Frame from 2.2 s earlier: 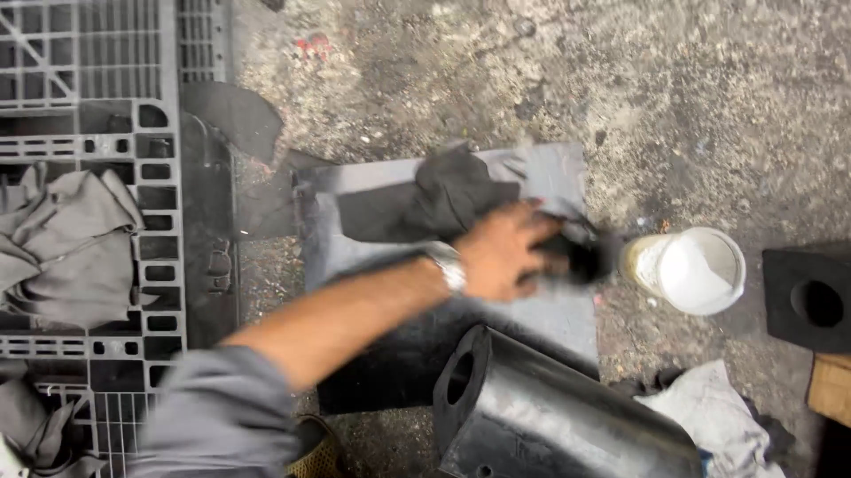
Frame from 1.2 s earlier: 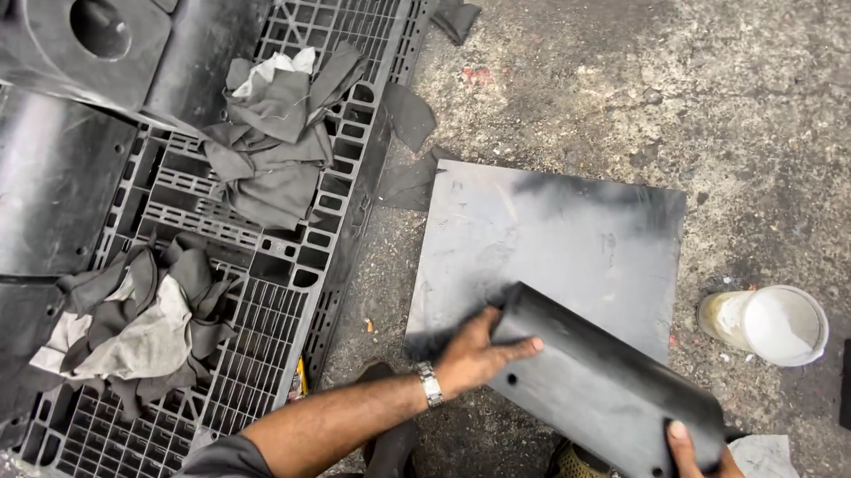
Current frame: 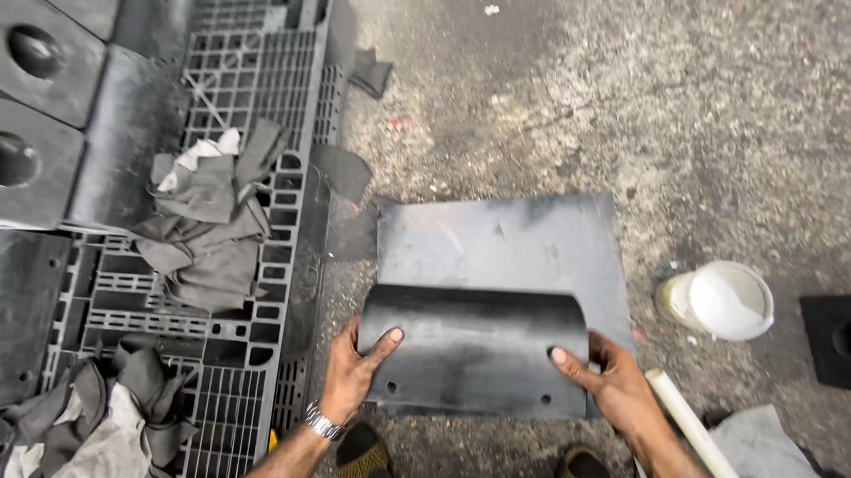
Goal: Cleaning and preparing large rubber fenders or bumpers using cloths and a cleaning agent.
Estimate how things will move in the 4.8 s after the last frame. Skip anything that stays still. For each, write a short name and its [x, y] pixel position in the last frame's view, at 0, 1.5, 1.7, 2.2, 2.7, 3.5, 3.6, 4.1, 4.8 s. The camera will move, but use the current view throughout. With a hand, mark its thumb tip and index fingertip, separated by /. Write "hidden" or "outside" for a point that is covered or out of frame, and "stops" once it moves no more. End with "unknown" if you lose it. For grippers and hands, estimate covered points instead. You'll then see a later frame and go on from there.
black D-shaped rubber fender: [475, 351] [474, 291] stops
blue cloth: hidden outside outside [663, 471] [659, 451] [666, 451] [675, 459] [785, 293] [756, 295]
left hand: [396, 337]/[355, 319] outside/[568, 444] outside/[723, 471] [642, 433]/[655, 410] [666, 448]/[639, 424] [664, 432]/[657, 417] [648, 436]/[630, 418] [505, 390]/[485, 373] [720, 327]/[728, 231]
right hand: [556, 355]/[573, 339] outside outside outside/[681, 457] outside/[709, 444] [723, 473]/[687, 424] [733, 469]/[686, 410] [770, 315]/[810, 281] [745, 284]/[731, 263]

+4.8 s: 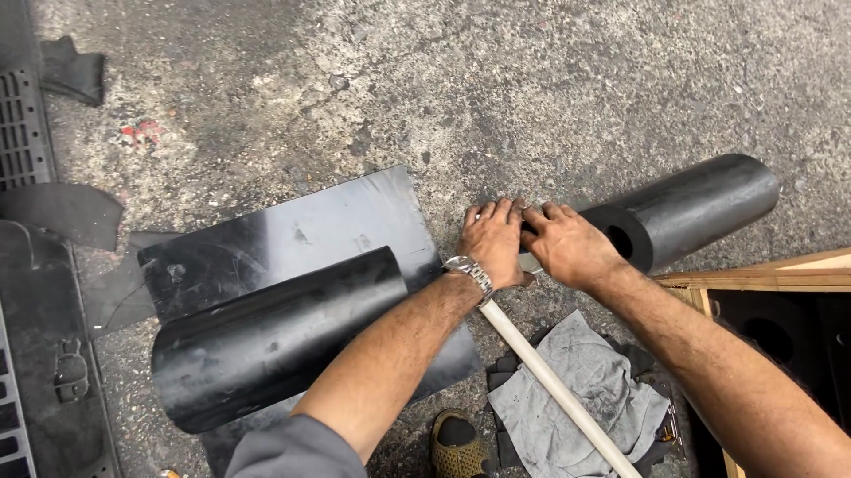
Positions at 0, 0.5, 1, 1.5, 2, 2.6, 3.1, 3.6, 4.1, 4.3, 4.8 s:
black D-shaped rubber fender: [279, 339] [279, 339] [279, 339] [279, 339] [279, 339] [279, 339] [354, 333] [355, 331] [322, 323] [324, 311] [335, 315]
blue cloth: [549, 251] [537, 253] [575, 293] [261, 347] [241, 361] [225, 424] [260, 405] [268, 366] [307, 328] [322, 313] [358, 277]
left hand: [531, 289]/[514, 200] [529, 284]/[512, 197] [406, 318]/[402, 256] outside/[164, 465] [184, 470]/[194, 460] [160, 474]/[184, 456] [193, 403]/[240, 381] [211, 385]/[243, 365] [158, 408]/[244, 371] [183, 406]/[221, 378] [226, 413]/[245, 380]
right hand: [538, 244]/[525, 228] [540, 247]/[537, 246] [580, 285]/[568, 271] [204, 398]/[223, 349] [224, 371]/[228, 330] [231, 433]/[231, 391] [260, 444]/[239, 420] [268, 423]/[243, 400] [222, 448]/[189, 430] [262, 283]/[259, 268] [357, 300]/[348, 285]

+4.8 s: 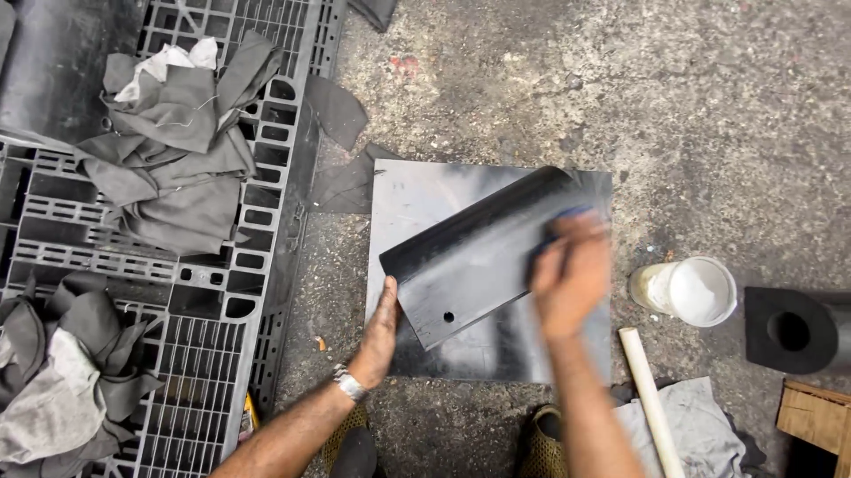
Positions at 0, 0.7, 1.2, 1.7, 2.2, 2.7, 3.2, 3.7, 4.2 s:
black D-shaped rubber fender: [489, 256] [478, 279] [470, 263] [476, 278] [450, 287] [453, 275] [475, 250] [458, 270] [453, 260]
blue cloth: [572, 223] [453, 258] [547, 216] [577, 260] [514, 202] [527, 247] [585, 255] [546, 235] [553, 274]
left hand: [384, 292]/[391, 277] [340, 294]/[390, 288] [366, 299]/[377, 282] [363, 284]/[371, 284] [350, 291]/[375, 285] [349, 281]/[383, 277] [367, 287]/[378, 269] [345, 293]/[369, 291] [368, 286]/[374, 278]
right hand: [560, 243]/[558, 226] [455, 297]/[447, 264] [536, 256]/[534, 236] [563, 279]/[563, 261] [497, 215]/[494, 191] [510, 256]/[509, 239] [551, 272]/[555, 258] [532, 237]/[557, 216] [529, 277]/[555, 266]

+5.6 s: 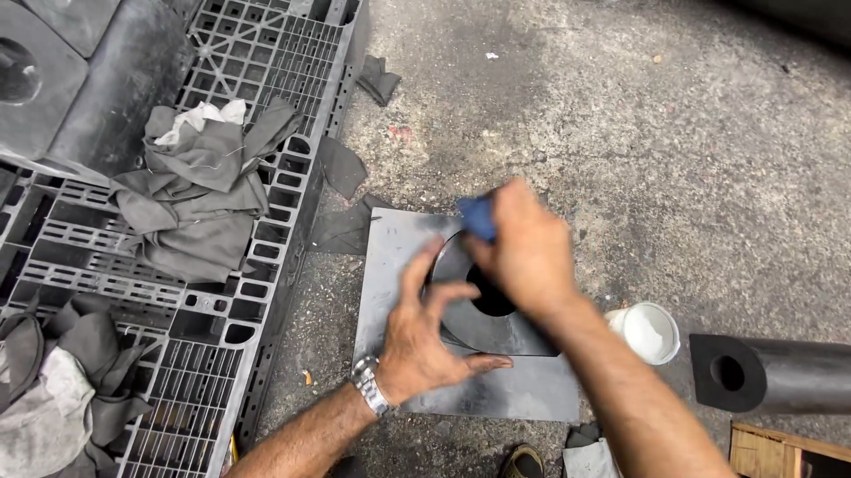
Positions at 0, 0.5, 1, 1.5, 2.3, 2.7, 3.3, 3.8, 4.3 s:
black D-shaped rubber fender: [495, 295] [497, 300] [501, 292] [492, 301] [493, 267] [446, 255] [545, 348] [545, 337] [541, 332]
blue cloth: [479, 219] [495, 230] [473, 361] [429, 263] [515, 361] [520, 356] [611, 399] [572, 279] [562, 259]
left hand: [504, 367]/[467, 290] [489, 373]/[433, 245] [481, 373]/[445, 250] [477, 373]/[440, 257] [519, 338]/[480, 275] [399, 213]/[378, 226] [504, 314]/[512, 270] [515, 420]/[503, 271] [512, 415]/[495, 267]
right hand: [470, 242]/[499, 213] [493, 250]/[522, 225] [504, 351]/[497, 329] [453, 285]/[459, 256] [522, 343]/[512, 345] [530, 346]/[507, 343] [607, 397]/[612, 336] [553, 297]/[575, 268] [544, 279]/[573, 254]

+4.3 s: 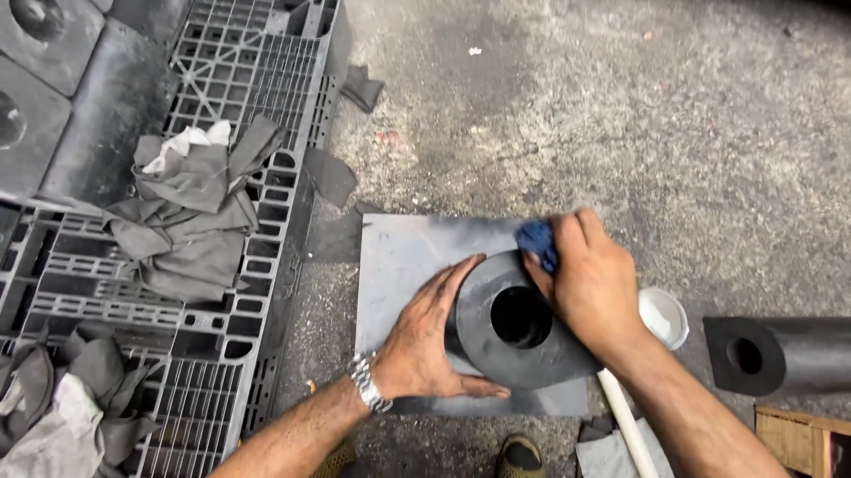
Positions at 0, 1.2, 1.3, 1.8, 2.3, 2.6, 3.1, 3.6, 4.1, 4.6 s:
black D-shaped rubber fender: [521, 320] [515, 313] [514, 311] [511, 310] [512, 317] [510, 308] [535, 299] [555, 298] [490, 251] [473, 304]
blue cloth: [537, 244] [508, 230] [554, 266] [539, 277] [525, 368] [437, 293] [564, 430] [591, 434] outside [591, 274]
left hand: [500, 405]/[470, 259] [493, 396]/[457, 259] [492, 395]/[455, 259] [489, 395]/[449, 265] [490, 390]/[450, 265] [490, 389]/[459, 274] [463, 343]/[441, 282] [554, 372]/[533, 312] [451, 225]/[433, 214] [421, 294]/[400, 293]
right hand: [522, 266]/[548, 239] [504, 251]/[520, 225] [542, 286]/[564, 254] [533, 294]/[555, 262] [521, 383]/[532, 343] [477, 303]/[472, 285] [563, 444]/[583, 414] [608, 426]/[600, 419] [652, 476]/[661, 474] [578, 299]/[591, 283]

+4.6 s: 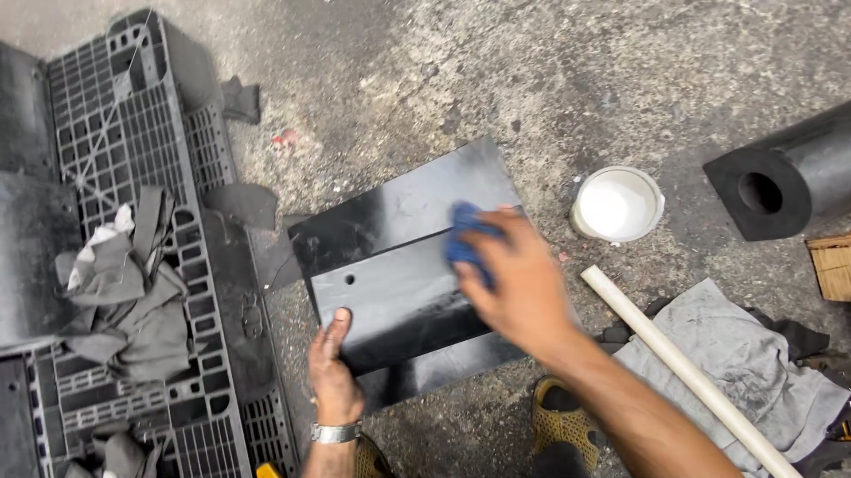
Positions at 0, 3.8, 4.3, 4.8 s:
left hand: [339, 319]/[338, 316] outside outside outside

